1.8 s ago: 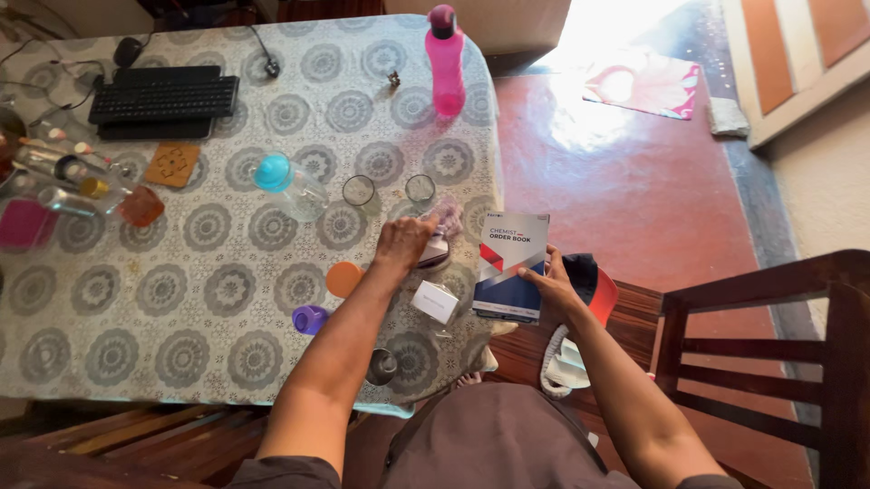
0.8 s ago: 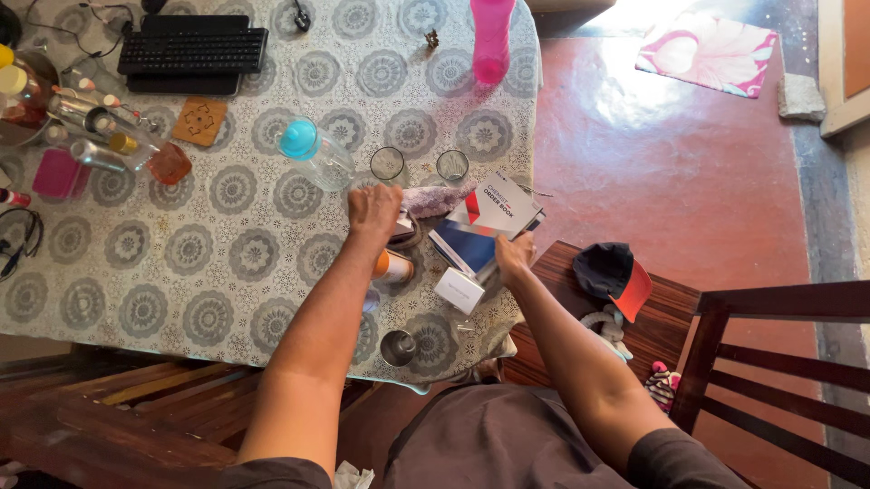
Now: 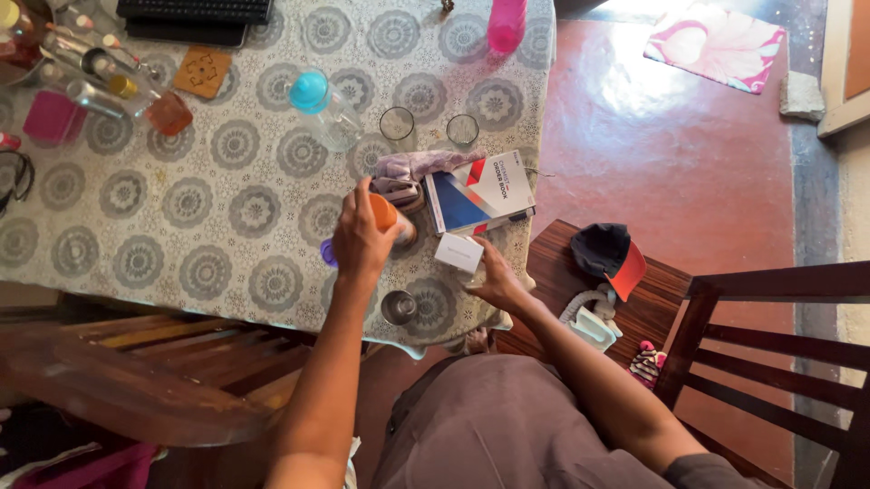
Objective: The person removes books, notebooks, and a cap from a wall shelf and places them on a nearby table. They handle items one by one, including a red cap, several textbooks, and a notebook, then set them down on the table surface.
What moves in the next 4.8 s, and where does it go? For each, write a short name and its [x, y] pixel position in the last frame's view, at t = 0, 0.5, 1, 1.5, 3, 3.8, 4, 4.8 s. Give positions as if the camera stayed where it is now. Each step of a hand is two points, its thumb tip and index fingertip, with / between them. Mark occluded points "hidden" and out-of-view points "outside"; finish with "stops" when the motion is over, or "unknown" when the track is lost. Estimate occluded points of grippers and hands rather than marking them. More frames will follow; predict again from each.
orange-capped spray can: [389, 219] [386, 229] [388, 239] [359, 264] hidden hidden hidden hidden
small white box: [458, 255] [452, 278] [447, 277] hidden hidden hidden hidden hidden
left hand: [404, 223]/[366, 176] [391, 229]/[376, 194] [394, 234]/[376, 202] [518, 194]/[495, 157] outside outside outside outside
right hand: [464, 285]/[472, 241] [460, 300]/[464, 265] [451, 301]/[456, 255] [565, 248]/[586, 210] unknown

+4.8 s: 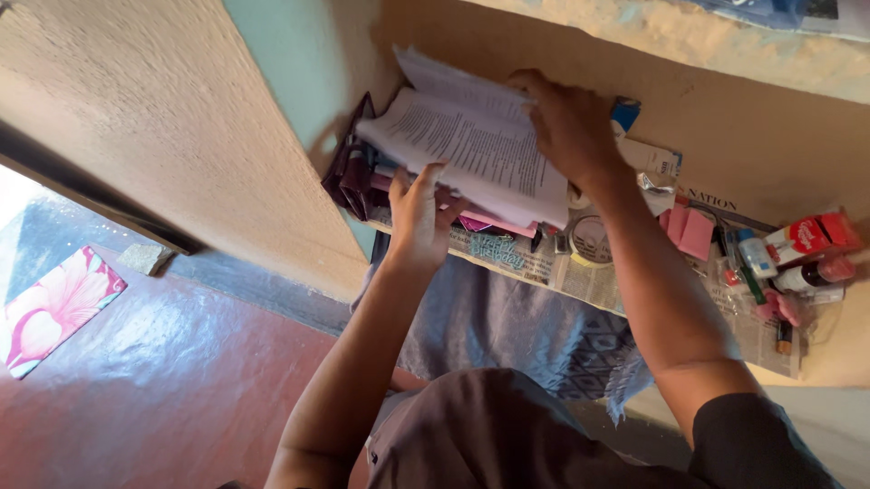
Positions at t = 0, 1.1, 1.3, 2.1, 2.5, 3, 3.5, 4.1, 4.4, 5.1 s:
white and red notebook with forms: [465, 84] [454, 71] hidden hidden hidden [484, 138] [471, 157] [492, 135] [512, 102] [486, 121]
autumn-leaf book with printed papers: [465, 152] [448, 96] [463, 48] [475, 37] [463, 75] [420, 166] [457, 208] [465, 210] [458, 191] [385, 174]
blue spiral notebook: hidden [465, 140] [470, 119] [480, 126] [483, 143] hidden hidden hidden hidden hidden
left hand: [441, 167]/[427, 159] [426, 125]/[434, 125] [423, 141]/[433, 144] [432, 154]/[437, 158] [461, 171]/[456, 173] [417, 156]/[455, 148] [361, 184]/[437, 138] [457, 192]/[453, 177] [458, 187]/[453, 174] [426, 150]/[473, 125]
right hand: [528, 108]/[513, 86] [508, 139]/[508, 103] [525, 95]/[511, 49] [539, 79]/[528, 49] [538, 106]/[521, 79] [488, 214]/[473, 180] [488, 193]/[495, 149] [519, 132]/[535, 111] [549, 87]/[558, 62] [547, 97]/[521, 100]

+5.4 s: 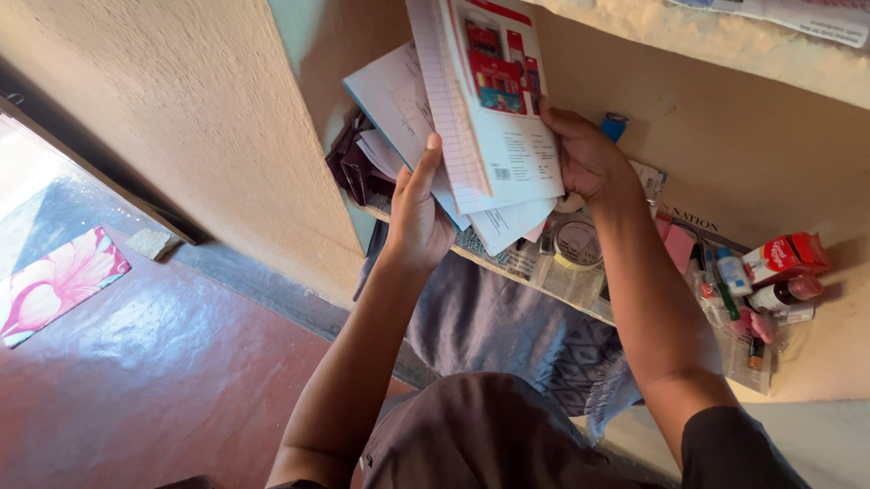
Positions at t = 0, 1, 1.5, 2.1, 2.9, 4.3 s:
white and red notebook with forms: [483, 115] [452, 153] [478, 172] [440, 162] [376, 205] [330, 272]
blank white sheet: hidden hidden hidden [524, 141] [524, 141] [352, 157]
left hand: [431, 141]/[460, 137] [419, 159]/[404, 147] [420, 165]/[429, 160] [421, 189]/[412, 170] [346, 240]/[293, 210] [301, 291]/[299, 254]
right hand: [547, 104]/[516, 112] [546, 134]/[525, 133] [520, 164]/[506, 139] [462, 231]/[474, 189] [482, 176]/[481, 181] [413, 291]/[399, 266]

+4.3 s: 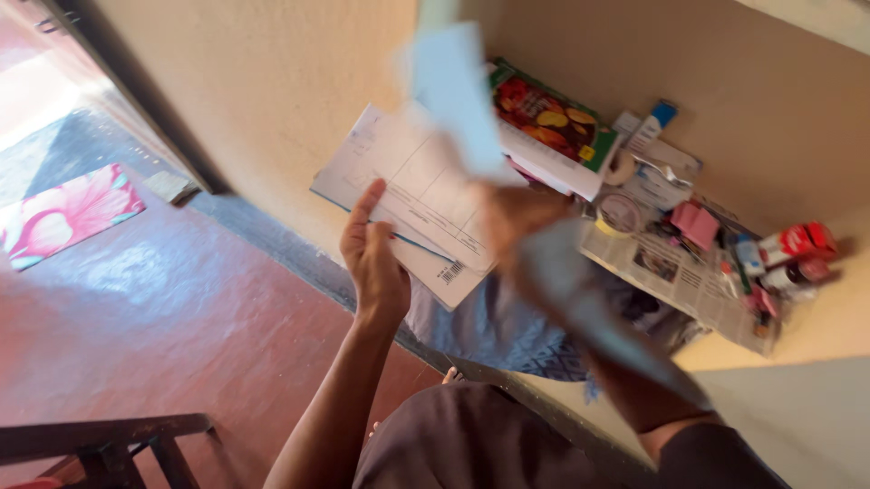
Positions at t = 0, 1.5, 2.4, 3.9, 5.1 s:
white and red notebook with forms: [411, 204] [577, 286] outside hidden outside
blank white sheet: [455, 95] [458, 225] [240, 393] hidden outside
roll of tape: [618, 215] [657, 180] [310, 384] hidden outside
left hand: [384, 218]/[384, 184] [432, 255]/[406, 211] [303, 363]/[241, 332] outside outside
right hand: [496, 223]/[487, 199] [635, 222]/[638, 221] [380, 309]/[376, 247] outside outside

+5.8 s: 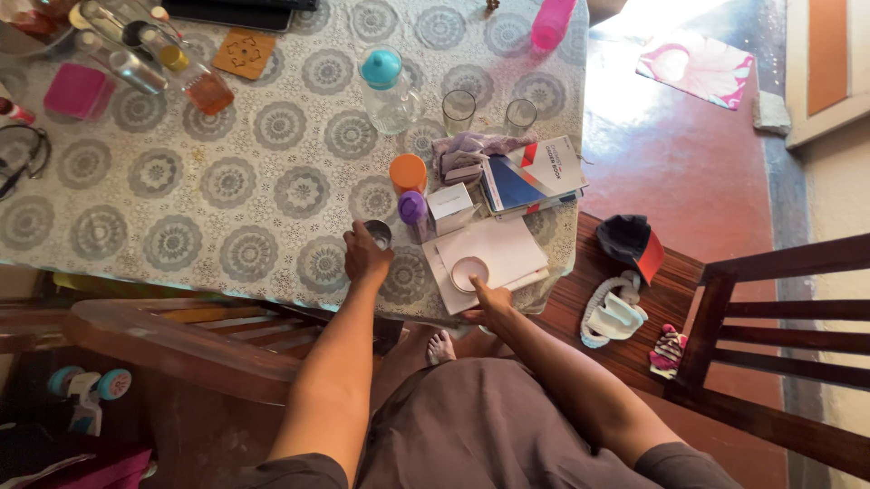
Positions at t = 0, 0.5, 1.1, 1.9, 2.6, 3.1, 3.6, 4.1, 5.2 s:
small steel cup: [375, 235] [346, 231] stops
left hand: [390, 251]/[363, 225] [360, 241]/[317, 218] [436, 262]/[385, 246] outside outside outside outside outside outside
right hand: [472, 276]/[482, 296] [470, 283]/[469, 301] [589, 305]/[579, 299] outside outside outside outside outside outside

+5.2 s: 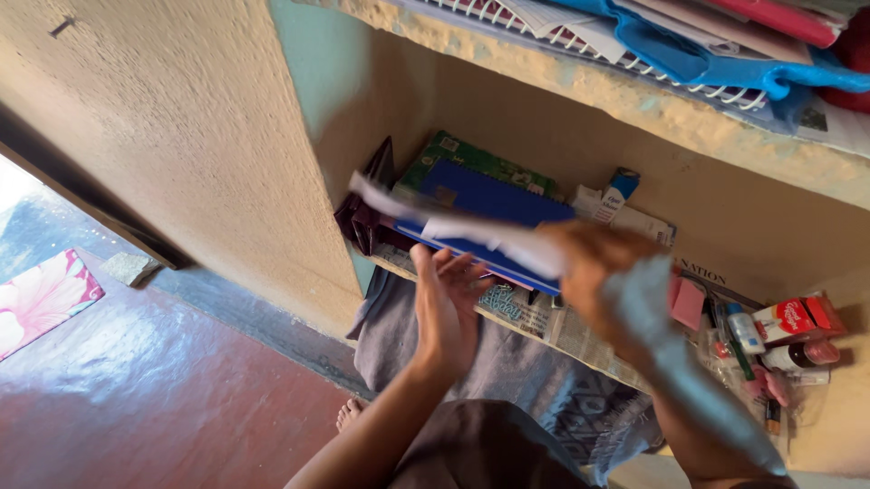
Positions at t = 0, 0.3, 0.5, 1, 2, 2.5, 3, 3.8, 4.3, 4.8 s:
autumn-leaf book with printed papers: [469, 228] [455, 250] [444, 271] [406, 293] [223, 457] outside outside outside hidden outside
blue spiral notebook: [489, 206] [489, 206] [489, 206] [490, 213] [484, 248] [525, 350] outside hidden hidden hidden
left hand: [428, 257]/[458, 252] [465, 282]/[463, 279] [448, 305]/[429, 296] [408, 360]/[402, 354] outside outside outside unknown
right hand: [554, 246]/[547, 232] [486, 340]/[481, 294] [505, 317]/[512, 269] [532, 242]/[536, 218] [548, 257]/[548, 251] [553, 336]/[556, 317] outside outside unknown

